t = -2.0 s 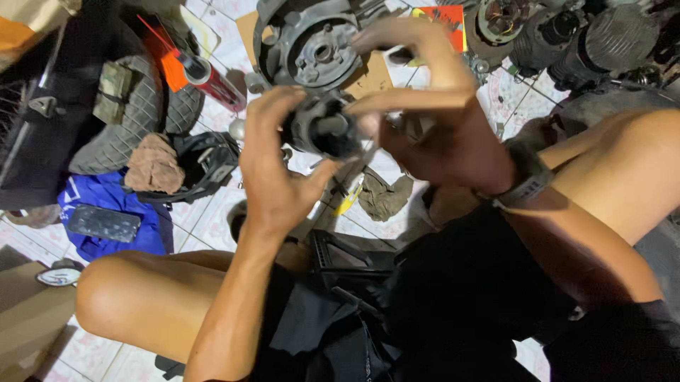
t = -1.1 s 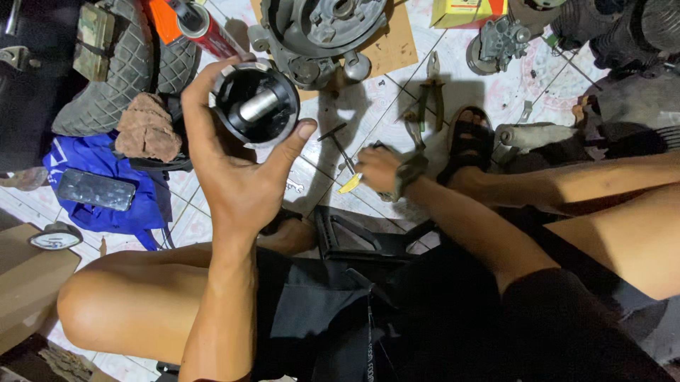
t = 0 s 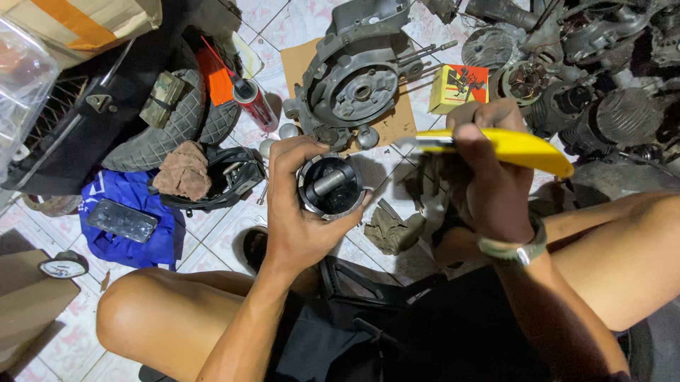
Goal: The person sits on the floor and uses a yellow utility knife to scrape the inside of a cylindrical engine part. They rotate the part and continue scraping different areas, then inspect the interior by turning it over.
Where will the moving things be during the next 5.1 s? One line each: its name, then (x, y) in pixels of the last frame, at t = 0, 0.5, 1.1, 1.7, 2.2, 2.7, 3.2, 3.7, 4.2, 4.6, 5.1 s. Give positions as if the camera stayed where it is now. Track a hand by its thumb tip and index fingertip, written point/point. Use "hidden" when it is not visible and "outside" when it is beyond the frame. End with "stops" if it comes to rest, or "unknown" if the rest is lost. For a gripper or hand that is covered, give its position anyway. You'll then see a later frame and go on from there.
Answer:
cylindrical metal piston: (330, 187) (340, 184) (348, 191) (356, 209) (366, 209) (373, 216) (360, 199) (358, 199) (366, 203) stops
yellow utility knife: (491, 147) (505, 169) (492, 170) (488, 174) (497, 175) (501, 176) (507, 172) (502, 173) (484, 202) (484, 205) (485, 209)
left hand: (365, 193)/(324, 151) (377, 197)/(341, 146) (384, 212)/(357, 154) (388, 228)/(370, 167) (391, 230)/(383, 194) (395, 248)/(387, 217) (385, 216)/(367, 173) (376, 207)/(365, 176) (396, 214)/(375, 189) (400, 212)/(377, 196) (400, 213)/(373, 200)
right hand: (461, 128)/(484, 130) (470, 148)/(457, 144) (458, 155)/(451, 149) (453, 158)/(452, 152) (459, 157)/(457, 153) (457, 155)/(456, 152) (454, 154)/(454, 151) (453, 151)/(453, 151) (393, 194)/(401, 173) (394, 193)/(390, 176) (396, 196)/(388, 179)

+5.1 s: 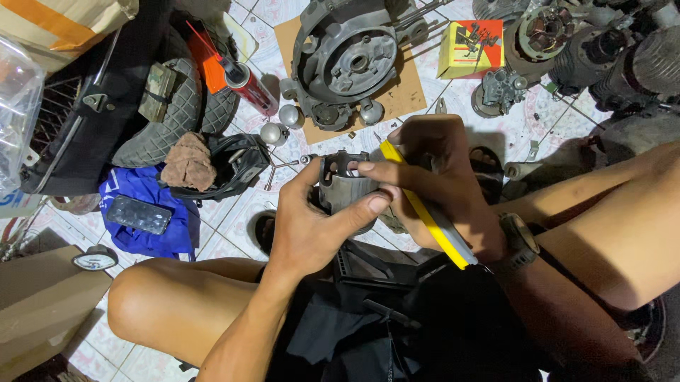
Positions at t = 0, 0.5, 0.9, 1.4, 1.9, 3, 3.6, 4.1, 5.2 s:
cylindrical metal piston: (347, 191) (344, 185) (341, 183) (346, 184) (358, 201) (343, 189) (343, 190) (341, 190) (338, 198)
yellow utility knife: (425, 206) (422, 206) (420, 206) (428, 209) (496, 164) (487, 193) (486, 207) (485, 211) (475, 230)
left hand: (381, 199)/(356, 185) (384, 196)/(351, 166) (387, 205)/(334, 141) (386, 217)/(345, 144) (390, 240)/(365, 151) (324, 200)/(351, 147) (337, 202)/(349, 148) (338, 203)/(343, 149) (307, 189)/(352, 164)
right hand: (379, 180)/(366, 162) (379, 185)/(366, 167) (372, 198)/(378, 172) (382, 175)/(422, 142) (448, 152)/(463, 121) (405, 183)/(416, 159) (400, 184)/(419, 163) (397, 189)/(414, 167) (389, 210)/(404, 198)

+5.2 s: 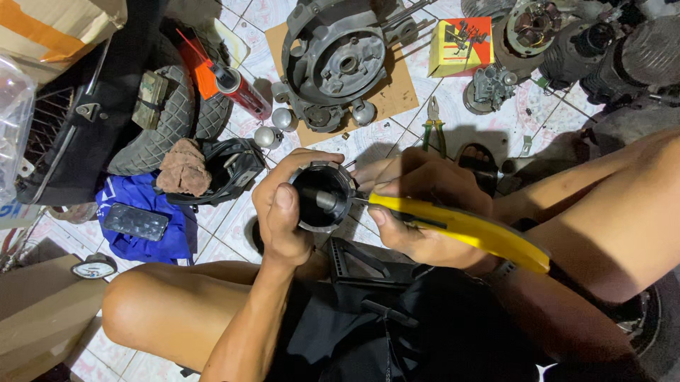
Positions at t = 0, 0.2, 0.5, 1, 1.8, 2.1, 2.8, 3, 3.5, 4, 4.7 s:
yellow utility knife: (455, 225) (452, 229) (457, 223) (455, 232) (450, 233) (452, 235) (452, 233) (454, 232) (456, 231) (470, 231) (463, 242)
left hand: (288, 190)/(336, 163) (299, 198)/(340, 166) (290, 203)/(338, 168) (273, 177)/(332, 166) (274, 175)/(326, 165) (275, 176)/(329, 166) (274, 177)/(328, 162) (279, 179)/(330, 165) stops
right hand: (371, 207)/(385, 195) (367, 212)/(385, 198) (374, 205)/(394, 191) (369, 202)/(388, 193) (368, 218)/(382, 200) (368, 220)/(379, 201) (370, 218)/(382, 201) (370, 213)/(380, 202) (374, 219)/(384, 200) (385, 219)/(399, 197) (376, 230)/(384, 208)

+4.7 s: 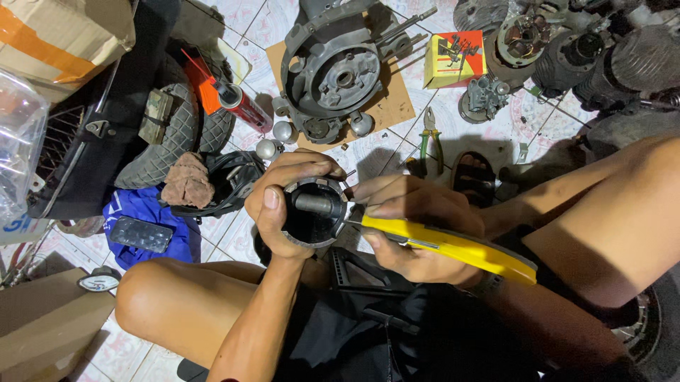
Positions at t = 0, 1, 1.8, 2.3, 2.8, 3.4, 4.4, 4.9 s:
yellow utility knife: (446, 243) (449, 242) (441, 250) (430, 248) (424, 248) (424, 249) (422, 254) (423, 255)
left hand: (275, 192)/(323, 173) (276, 188)/(325, 173) (269, 191)/(322, 159) (257, 167)/(319, 173) (256, 175)/(315, 174) (257, 177)/(315, 175) (254, 177)/(310, 178) (255, 184)/(313, 183)
right hand: (365, 234)/(372, 213) (370, 228)/(380, 207) (362, 233)/(372, 213) (353, 225)/(367, 210) (353, 225)/(363, 212) (353, 227)/(362, 214) (347, 231)/(357, 216) (349, 238)/(354, 222)

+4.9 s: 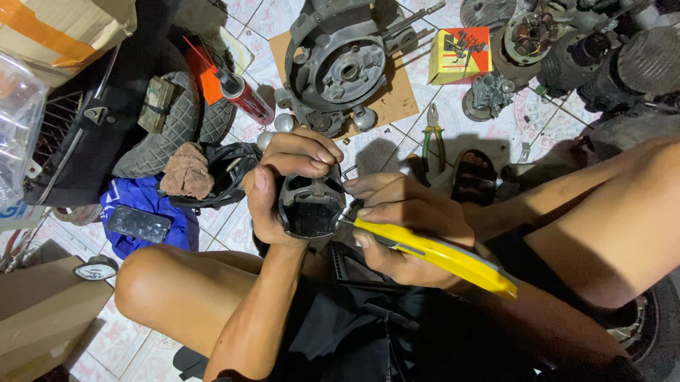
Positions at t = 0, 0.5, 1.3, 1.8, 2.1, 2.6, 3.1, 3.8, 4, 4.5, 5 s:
cylindrical metal piston: (312, 201) (312, 204) (314, 193) (313, 193) (317, 192) (315, 189) (320, 183) (325, 177) (326, 178) (341, 175) (344, 176)
yellow utility knife: (432, 251) (434, 254) (435, 244) (431, 248) (434, 248) (436, 243) (443, 227) (447, 213) (445, 212) (481, 185) (474, 184)
left hand: (263, 174)/(321, 175) (263, 176)/(322, 180) (265, 162)/(322, 163) (263, 161)/(321, 161) (268, 159)/(324, 158) (268, 158)/(324, 156) (272, 146)/(331, 151) (277, 133)/(320, 130) (275, 132)/(317, 125) (296, 132)/(349, 137) (297, 130)/(355, 138)
right hand: (357, 232)/(362, 216) (358, 241)/(364, 223) (360, 219)/(371, 205) (360, 223)/(368, 208) (363, 222)/(372, 206) (365, 216)/(374, 201) (370, 201)/(377, 189) (378, 191)/(386, 179) (378, 187)/(389, 173) (405, 163)/(422, 144) (399, 164)/(405, 149)

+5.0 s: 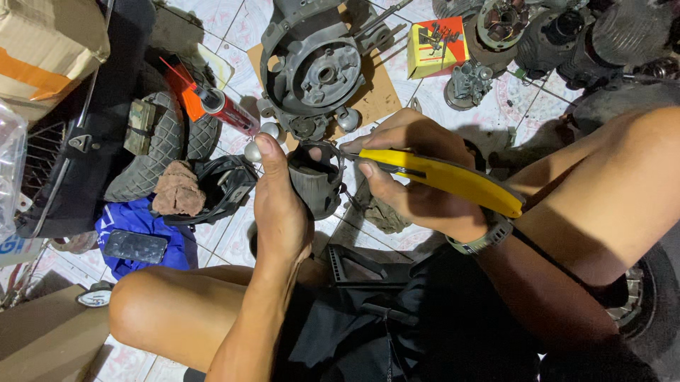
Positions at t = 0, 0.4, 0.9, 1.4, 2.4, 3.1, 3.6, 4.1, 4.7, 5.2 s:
cylindrical metal piston: (316, 179) (314, 180) (315, 178) (314, 180) (303, 188) (293, 208) (288, 210) (289, 213) (276, 185) (270, 185)
yellow utility knife: (438, 175) (431, 186) (429, 186) (459, 178) (432, 211) (413, 245) (412, 239) (413, 237) (426, 113) (380, 168)
left hand: (261, 140)/(324, 142) (261, 140)/(324, 146) (268, 144)/(313, 180) (259, 145)/(320, 144) (244, 166)/(324, 154) (251, 185)/(304, 169) (242, 195)/(294, 170) (240, 206)/(296, 173) (227, 170)/(286, 152) (227, 164)/(274, 155)
right hand: (365, 163)/(368, 147) (357, 165)/(365, 152) (359, 166)/(367, 151) (380, 155)/(394, 136) (350, 208)/(358, 188) (333, 229)/(343, 213) (334, 234)/(338, 220) (334, 238)/(337, 224) (381, 124)/(393, 112) (384, 188)/(393, 181)

